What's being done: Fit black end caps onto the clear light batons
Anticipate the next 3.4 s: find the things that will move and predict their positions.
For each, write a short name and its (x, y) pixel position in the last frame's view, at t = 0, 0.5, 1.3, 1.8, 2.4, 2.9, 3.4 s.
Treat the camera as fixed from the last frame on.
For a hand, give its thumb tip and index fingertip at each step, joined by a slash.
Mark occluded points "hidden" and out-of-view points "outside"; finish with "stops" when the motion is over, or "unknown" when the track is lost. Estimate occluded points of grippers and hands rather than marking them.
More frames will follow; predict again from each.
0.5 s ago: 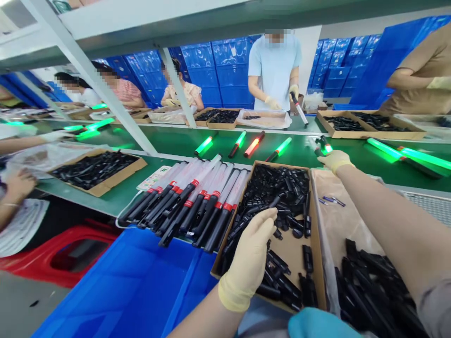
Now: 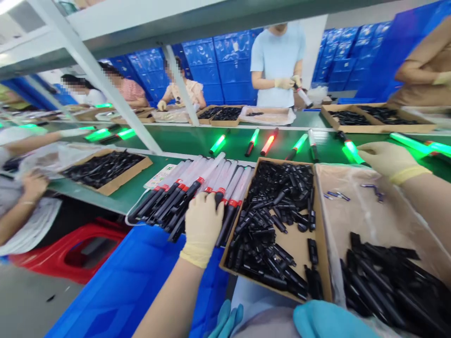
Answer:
clear light baton with black handle: (210, 188) (269, 188) (367, 234) (341, 228) (349, 234) (370, 244) (364, 244)
small blue battery: hidden hidden (432, 305) (364, 293) (361, 288) (381, 305) (375, 305)
left hand: (224, 203)/(221, 199) (286, 218)/(275, 213) (365, 237)/(387, 253) (338, 235)/(360, 241) (347, 236)/(366, 248) (367, 242)/(388, 260) (369, 245)/(380, 261)
right hand: (375, 154)/(373, 154) outside outside/(442, 303) (377, 315)/(361, 295) outside unknown

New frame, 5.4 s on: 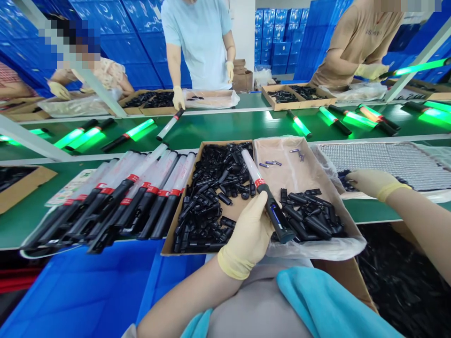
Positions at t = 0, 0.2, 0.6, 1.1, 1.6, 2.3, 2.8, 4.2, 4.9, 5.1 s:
clear light baton with black handle: (262, 188) (263, 190) (245, 190) (209, 200) (22, 228) (113, 224) (118, 249) (146, 191) (254, 130) (268, 122)
clear light baton with black handle: hidden hidden hidden hidden hidden hidden hidden hidden (106, 195) (117, 193)
black plastic cover cap: hidden hidden hidden hidden hidden (225, 224) (221, 250) (218, 218) hidden hidden
small blue battery: hidden hidden (338, 186) (250, 222) (185, 217) (210, 230) hidden hidden hidden hidden
left hand: (269, 191)/(272, 194) (270, 191)/(272, 195) (263, 191)/(266, 197) (243, 197)/(255, 198) (160, 197)/(173, 189) (199, 199)/(217, 209) (208, 209)/(221, 216) (204, 193)/(217, 188) (111, 206)/(117, 200) (111, 204)/(104, 205)

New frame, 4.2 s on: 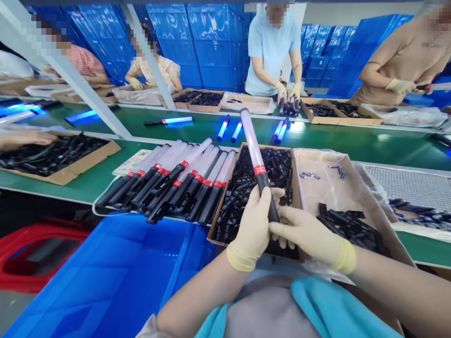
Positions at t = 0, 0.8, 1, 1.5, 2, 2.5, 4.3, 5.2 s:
clear light baton with black handle: (260, 172) (327, 136) (337, 131) (337, 131) (337, 131) (337, 131) hidden hidden
clear light baton with black handle: hidden (172, 172) (175, 172) (271, 173) (329, 198) (330, 199) (322, 203) (326, 202)
small blue battery: hidden hidden hidden hidden (403, 209) (341, 242) (355, 242) hidden
small blue battery: hidden hidden hidden hidden hidden hidden (412, 211) (356, 242)
left hand: (268, 186)/(274, 185) (176, 181)/(178, 177) (171, 180)/(164, 180) (272, 194)/(266, 200) (325, 208)/(334, 216) (348, 213)/(342, 218) (340, 216)/(337, 216) (351, 218)/(343, 217)

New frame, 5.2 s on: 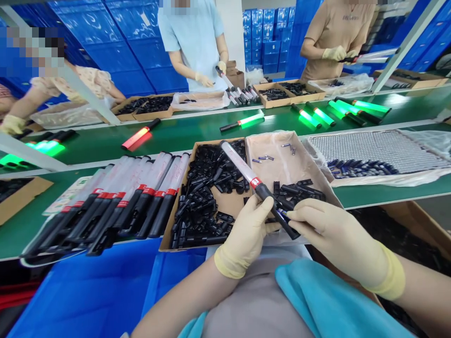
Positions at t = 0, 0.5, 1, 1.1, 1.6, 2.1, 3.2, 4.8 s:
clear light baton with black handle: (257, 186) (244, 179) (257, 183) (261, 180) (255, 178) (200, 179) (249, 169) (245, 124)
small blue battery: (283, 216) (254, 200) (267, 209) (271, 209) hidden hidden hidden hidden
small blue battery: hidden hidden (333, 165) (311, 191) (242, 222) (177, 216) hidden hidden
left hand: (275, 196)/(276, 196) (244, 181)/(256, 182) (255, 185)/(263, 189) (261, 186)/(267, 189) (233, 196)/(243, 202) (158, 201)/(172, 202) (209, 206)/(222, 197) (125, 214)/(124, 217)

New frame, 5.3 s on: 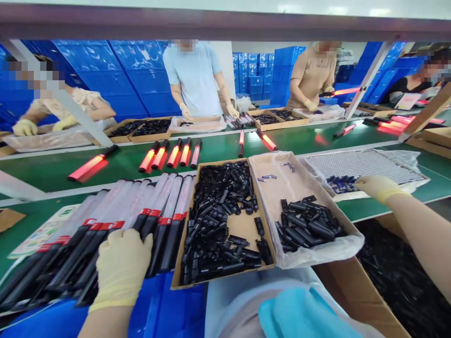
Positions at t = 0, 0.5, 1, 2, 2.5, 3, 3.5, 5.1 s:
clear light baton with black handle: (139, 223) (176, 197) (272, 189) (263, 200) (267, 195) (269, 194) (266, 200) (271, 199)
small blue battery: hidden hidden (322, 215) (292, 229) (286, 225) (289, 223) hidden hidden
small blue battery: hidden hidden hidden hidden hidden (346, 180) (290, 220) hidden
left hand: (151, 232)/(141, 241) (182, 225)/(180, 222) (274, 204)/(283, 211) (280, 210)/(282, 208) (274, 204)/(279, 207) (278, 203)/(280, 207) (283, 207)/(282, 207) (279, 205)/(284, 210)

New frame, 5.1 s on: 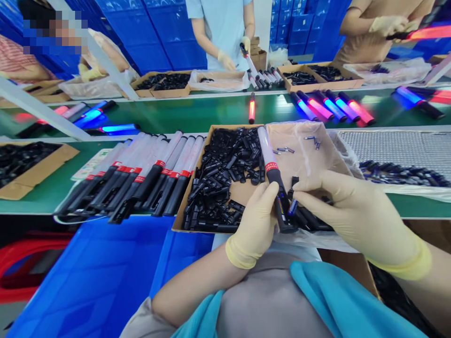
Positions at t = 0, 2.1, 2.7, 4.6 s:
clear light baton with black handle: (272, 172) (245, 162) (247, 162) (278, 104)
right hand: (295, 197)/(292, 201) (235, 203)/(228, 194) (230, 201)/(222, 194) (349, 106)/(353, 113)

